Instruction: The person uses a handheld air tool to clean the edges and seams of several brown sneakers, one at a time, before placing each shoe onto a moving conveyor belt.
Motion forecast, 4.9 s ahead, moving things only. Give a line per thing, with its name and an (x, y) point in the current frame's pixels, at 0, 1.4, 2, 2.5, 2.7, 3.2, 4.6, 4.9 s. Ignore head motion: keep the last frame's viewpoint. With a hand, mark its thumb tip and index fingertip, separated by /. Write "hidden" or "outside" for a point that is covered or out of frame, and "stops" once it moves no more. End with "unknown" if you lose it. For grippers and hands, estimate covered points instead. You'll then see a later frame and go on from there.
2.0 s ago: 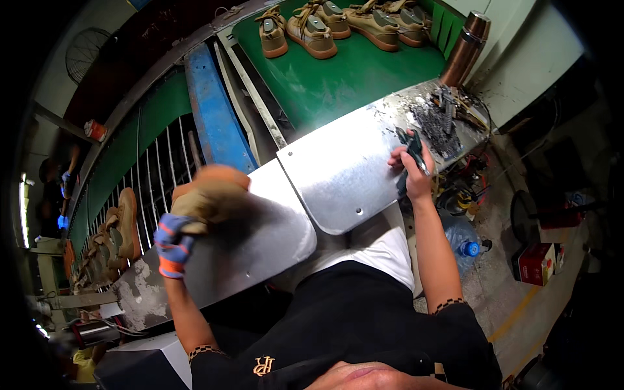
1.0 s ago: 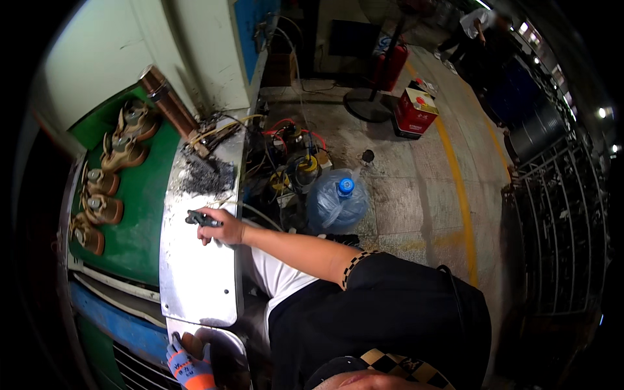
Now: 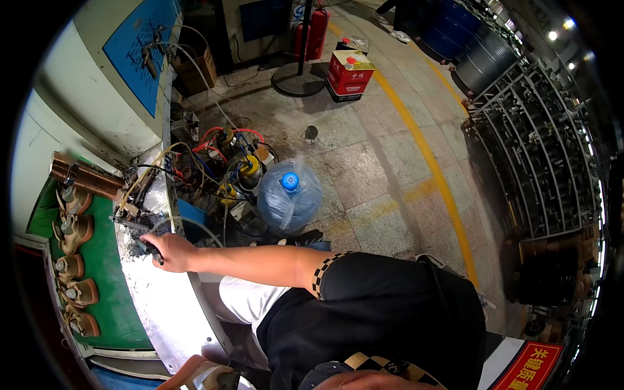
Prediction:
dark green air gun: (151, 250) (166, 369) (204, 352) (203, 359) (211, 365) (212, 364) (193, 322) (183, 332)
brown sneaker with gum sole: (203, 377) outside outside outside outside (225, 389) (202, 373) (218, 378)
left hand: (182, 363)/(154, 362) outside outside outside outside outside/(265, 382) outside outside
right hand: (153, 258)/(143, 235) (173, 375)/(154, 376) (212, 361)/(197, 363) (205, 368)/(193, 366) (215, 375)/(201, 367) (217, 373)/(202, 369) (197, 333)/(185, 329) (186, 343)/(173, 341)

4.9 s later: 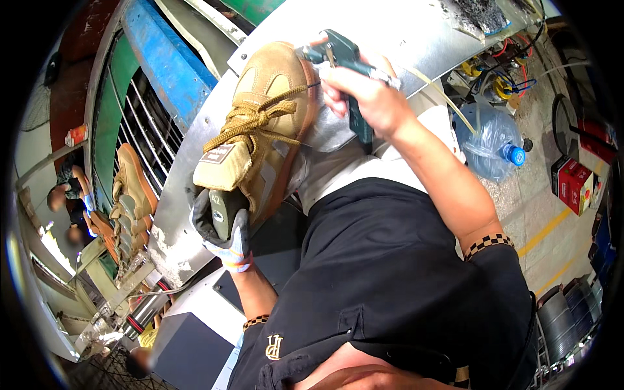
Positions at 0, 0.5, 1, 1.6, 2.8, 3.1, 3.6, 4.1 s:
dark green air gun: (346, 66) (358, 170) (432, 30) (460, 39) (437, 35) (457, 35) (343, 102) (158, 101)
brown sneaker with gum sole: (258, 132) (259, 140) outside stops
brown sneaker with gum sole: (135, 182) (135, 182) (135, 182) (140, 172) (173, 236) (135, 327) (105, 218) (109, 177)
left hand: (243, 211)/(201, 194) (245, 228)/(202, 202) unknown
right hand: (328, 77)/(310, 51) (346, 179)/(325, 136) (416, 32)/(415, 4) (446, 31)/(441, 4) (431, 18)/outside (459, 3)/(446, 4) (335, 132)/(299, 75) (167, 130)/(117, 103)

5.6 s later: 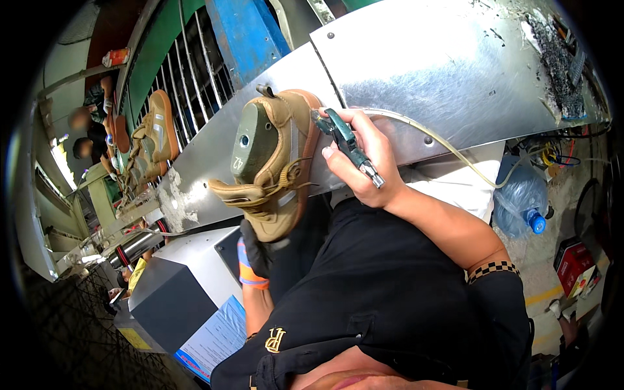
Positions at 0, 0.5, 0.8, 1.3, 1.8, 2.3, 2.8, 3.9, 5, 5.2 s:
dark green air gun: (344, 141) (369, 144) (394, 174) (437, 178) (450, 179) (434, 43) (405, 101) (530, 99) (531, 96) (522, 96)
brown sneaker with gum sole: (271, 161) (290, 127) (296, 124) (308, 123) (323, 95) (303, 85) (304, 93) hidden hidden hidden
brown sneaker with gum sole: (159, 127) (159, 127) (159, 127) (159, 127) (159, 127) (159, 127) (159, 127) (159, 127) (229, 157) (240, 155)
left hand: (242, 222)/(261, 209) (277, 197)/(319, 185) (288, 190)/(338, 190) (338, 167)/(405, 175) (377, 104)/(454, 136) (275, 152)/(236, 110) (296, 174)/(250, 134) outside (274, 193)/(220, 143) (278, 93)/(257, 52)
right hand: (328, 155)/(328, 120) (350, 159)/(343, 127) (374, 186)/(363, 151) (416, 193)/(406, 154) (423, 183)/(435, 137) (408, 37)/(391, 13) (387, 107)/(379, 79) (524, 100)/(526, 73) (528, 83)/(533, 54) (522, 79)/(527, 52)

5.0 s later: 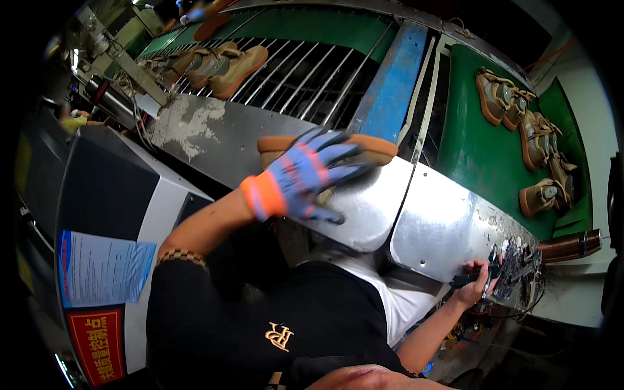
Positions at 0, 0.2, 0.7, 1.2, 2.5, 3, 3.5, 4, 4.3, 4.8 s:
dark green air gun: (483, 273) (478, 271) (492, 298) (481, 234) (420, 238) (401, 236) (407, 245) (417, 235) (418, 245) (435, 277)
brown sneaker with gum sole: (322, 164) (299, 166) (380, 182) (437, 182) (340, 155) (323, 187) (357, 183) (362, 187) (363, 187) (375, 203)
left hand: (339, 216)/(363, 162) (377, 169)/(395, 139) (356, 142)/(346, 75) (462, 151)/(471, 103) (314, 93)/(333, 100) (284, 207)/(288, 216) (329, 222)/(340, 246) (340, 224)/(351, 254) (349, 229)/(353, 262) (406, 230)/(417, 276)
right hand: (486, 265)/(498, 255) (485, 262)/(496, 252) (490, 290)/(499, 283) (464, 239)/(491, 200) (414, 235)/(419, 214) (393, 233)/(400, 217) (401, 246)/(400, 224) (412, 235)/(408, 216) (411, 245)/(407, 225) (424, 274)/(428, 254)

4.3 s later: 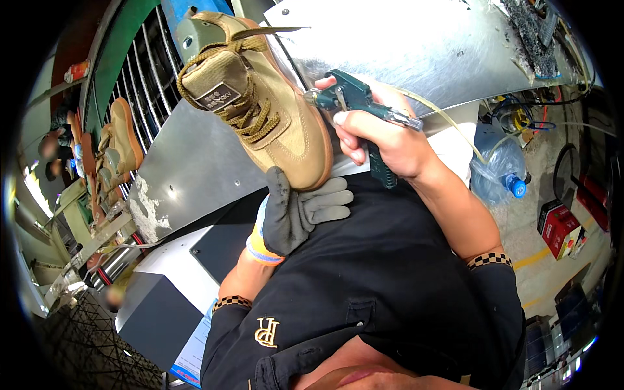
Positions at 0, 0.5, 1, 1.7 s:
dark green air gun: (359, 102) (424, 130) (366, 179) (342, 122)
brown sneaker with gum sole: (255, 99) (262, 112) (263, 114) (251, 111)
left hand: (271, 166)/(330, 170) (309, 113)/(409, 132) (350, 140)/(370, 122) (243, 198)/(188, 156)
right hand: (345, 117)/(321, 93) (401, 143)/(386, 103) (355, 176)/(356, 127) (335, 121)/(322, 82)

